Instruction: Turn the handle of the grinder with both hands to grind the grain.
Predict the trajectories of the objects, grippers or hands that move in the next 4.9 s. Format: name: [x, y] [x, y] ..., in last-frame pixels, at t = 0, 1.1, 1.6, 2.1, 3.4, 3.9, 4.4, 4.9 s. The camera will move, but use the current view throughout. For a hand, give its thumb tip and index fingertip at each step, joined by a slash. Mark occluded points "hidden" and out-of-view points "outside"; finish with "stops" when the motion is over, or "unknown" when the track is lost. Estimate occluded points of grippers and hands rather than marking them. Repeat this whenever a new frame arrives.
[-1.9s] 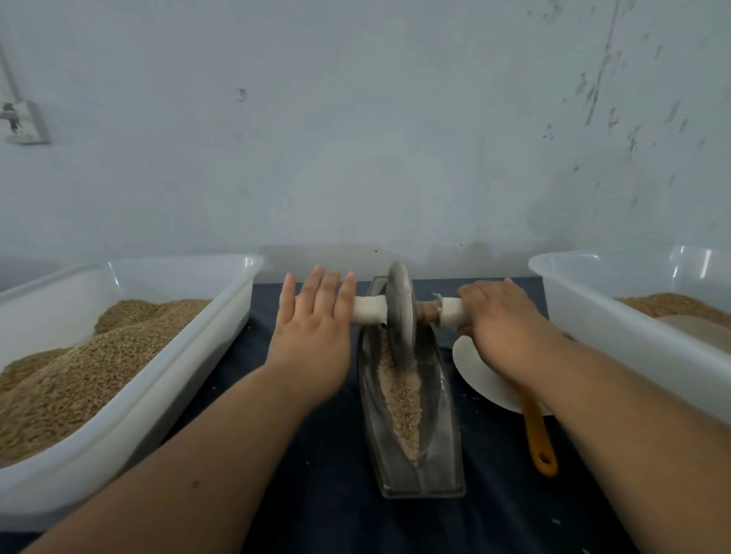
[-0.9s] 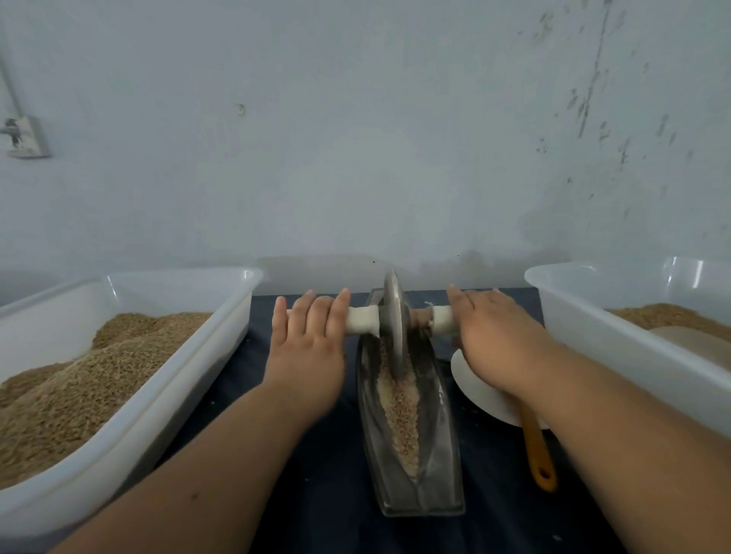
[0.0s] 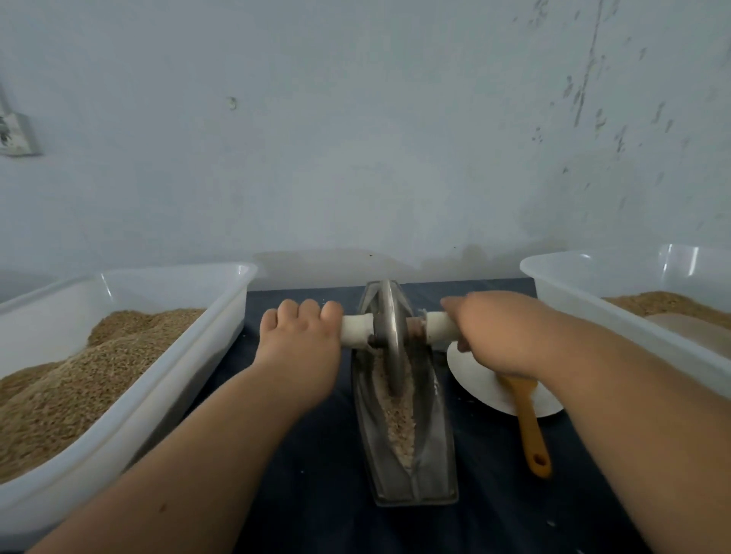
metal grinding wheel with white handles: [392, 331] [392, 324] [398, 366] [389, 324] [400, 367] [390, 323] [398, 370] [387, 328]
left hand: [322, 346]/[330, 308] [326, 338]/[340, 303] [328, 365]/[346, 344] [325, 358]/[338, 311] [344, 373]/[345, 353] [339, 330]/[344, 290] [344, 374]/[348, 354] [343, 336]/[344, 296]
right hand: [465, 334]/[452, 320] [459, 334]/[437, 304] [486, 401]/[482, 376] [456, 328]/[441, 308] [484, 409]/[489, 382] [453, 332]/[440, 313] [477, 414]/[481, 390] [448, 336]/[443, 325]

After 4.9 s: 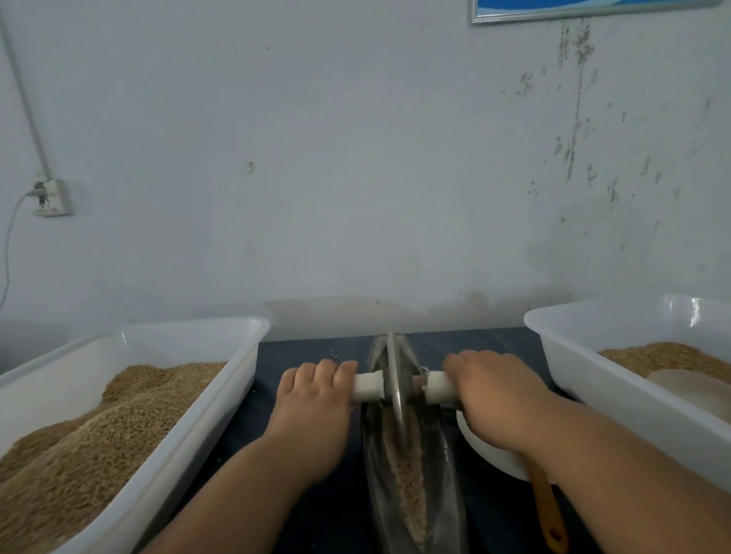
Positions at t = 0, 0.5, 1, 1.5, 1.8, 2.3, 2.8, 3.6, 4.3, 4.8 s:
metal grinding wheel with white handles: [396, 386] [411, 425] [401, 395] [403, 402] [398, 383] [409, 437] [390, 381] [397, 378] [409, 423] [401, 390]
left hand: [353, 395]/[354, 354] [358, 429]/[364, 405] [356, 404]/[357, 362] [355, 409]/[361, 384] [350, 403]/[352, 363] [354, 448]/[350, 441] [348, 399]/[344, 348] [353, 389]/[357, 358] [359, 425]/[355, 425] [355, 398]/[357, 370]
right hand: [457, 394]/[451, 383] [462, 458]/[476, 440] [447, 408]/[449, 389] [449, 424]/[457, 408] [445, 393]/[439, 373] [476, 472]/[484, 451] [455, 383]/[445, 369] [455, 387]/[445, 368] [481, 459]/[482, 436] [463, 400]/[456, 388]

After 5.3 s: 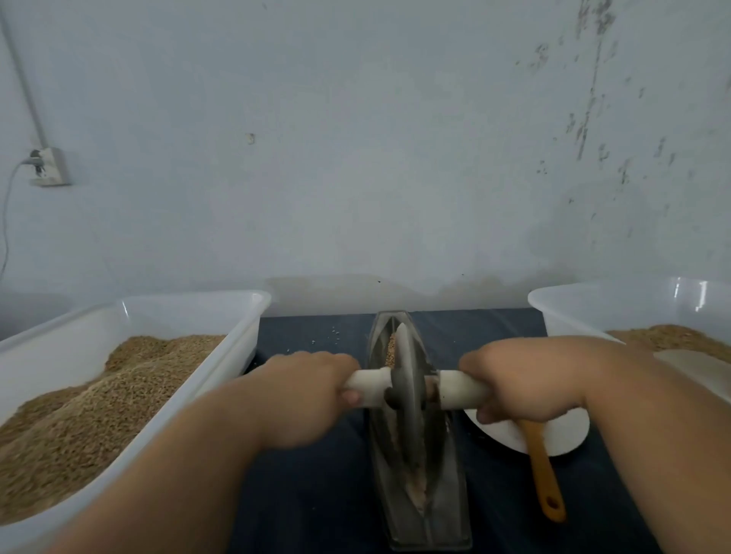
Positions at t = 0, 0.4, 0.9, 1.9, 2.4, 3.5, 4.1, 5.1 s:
metal grinding wheel with white handles: [408, 388] [400, 358] [405, 406] [404, 410] [402, 357] [402, 370] [406, 390] [405, 399]
left hand: [360, 390]/[355, 389] [358, 365]/[358, 338] [359, 421]/[350, 415] [356, 430]/[344, 421] [350, 362]/[353, 326] [358, 383]/[356, 369] [356, 403]/[358, 389] [346, 422]/[333, 410]
right hand: [476, 417]/[480, 400] [462, 364]/[446, 349] [482, 437]/[482, 414] [478, 437]/[484, 417] [457, 368]/[447, 336] [462, 379]/[461, 369] [465, 408]/[456, 391] [478, 423]/[466, 395]

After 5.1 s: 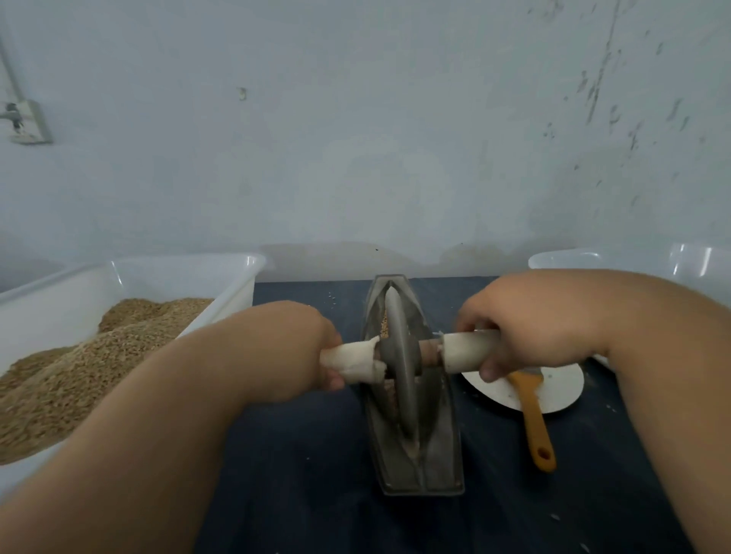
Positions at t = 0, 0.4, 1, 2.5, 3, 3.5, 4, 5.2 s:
metal grinding wheel with white handles: [401, 355] [393, 311] [395, 354] [398, 317] [399, 304] [398, 304] [405, 297] [408, 333]
left hand: [342, 378]/[328, 366] [344, 322]/[347, 284] [340, 381]/[334, 366] [336, 327]/[338, 281] [330, 316]/[335, 285] [329, 315]/[330, 281] [334, 313]/[336, 281] [329, 303]/[345, 307]
right hand: [474, 379]/[462, 352] [452, 318]/[435, 290] [470, 369]/[453, 350] [450, 326]/[440, 304] [457, 319]/[448, 291] [446, 310]/[439, 271] [458, 313]/[451, 272] [468, 348]/[449, 333]

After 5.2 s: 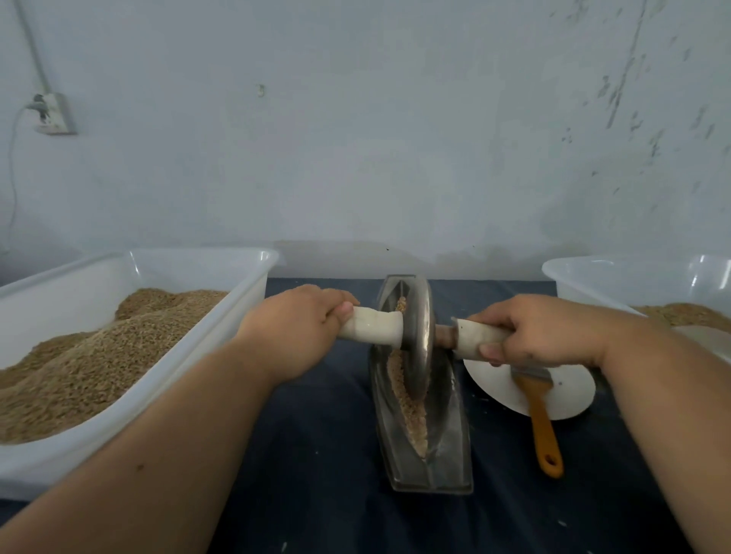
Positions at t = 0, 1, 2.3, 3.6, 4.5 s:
metal grinding wheel with white handles: [419, 334] [405, 316] [403, 327] [406, 350] [410, 350]
left hand: [342, 300]/[357, 305] [315, 306]/[318, 309] [371, 329]/[364, 320] [352, 358]/[352, 345] [343, 356]/[349, 350]
right hand: [479, 351]/[459, 336] [511, 292]/[510, 301] [491, 307]/[482, 297] [483, 375]/[483, 357] [480, 374]/[486, 357]

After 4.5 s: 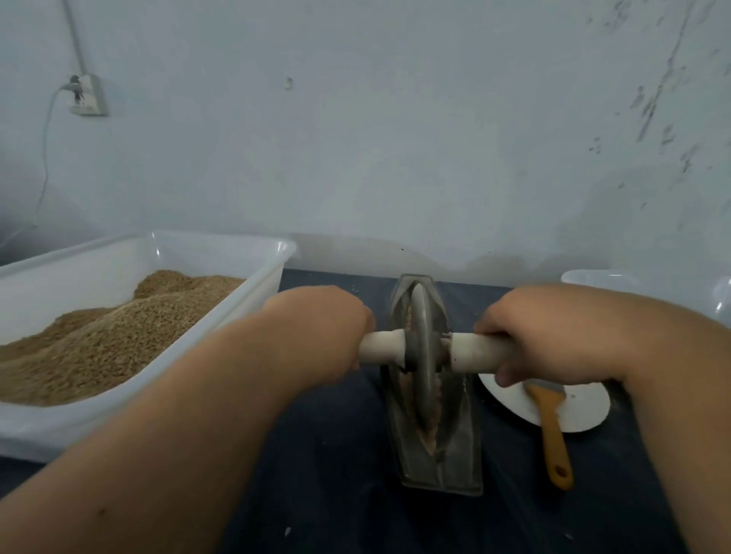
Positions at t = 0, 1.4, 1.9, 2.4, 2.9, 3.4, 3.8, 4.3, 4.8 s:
metal grinding wheel with white handles: [424, 350] [421, 311] [429, 363] [417, 314] [423, 359] [421, 320] [415, 362] [420, 318] [423, 351]
left hand: [356, 351]/[362, 344] [363, 315]/[379, 279] [353, 374]/[369, 350] [362, 319]/[380, 290] [355, 375]/[372, 345] [365, 326]/[383, 308] [349, 380]/[361, 346] [365, 323]/[389, 297] [355, 360]/[377, 342]
right hand: [493, 379]/[501, 363] [490, 324]/[465, 290] [513, 408]/[516, 384] [482, 324]/[460, 299] [498, 390]/[488, 373] [473, 343]/[452, 312] [491, 381]/[477, 362] [474, 338]/[457, 311] [490, 381]/[487, 369]

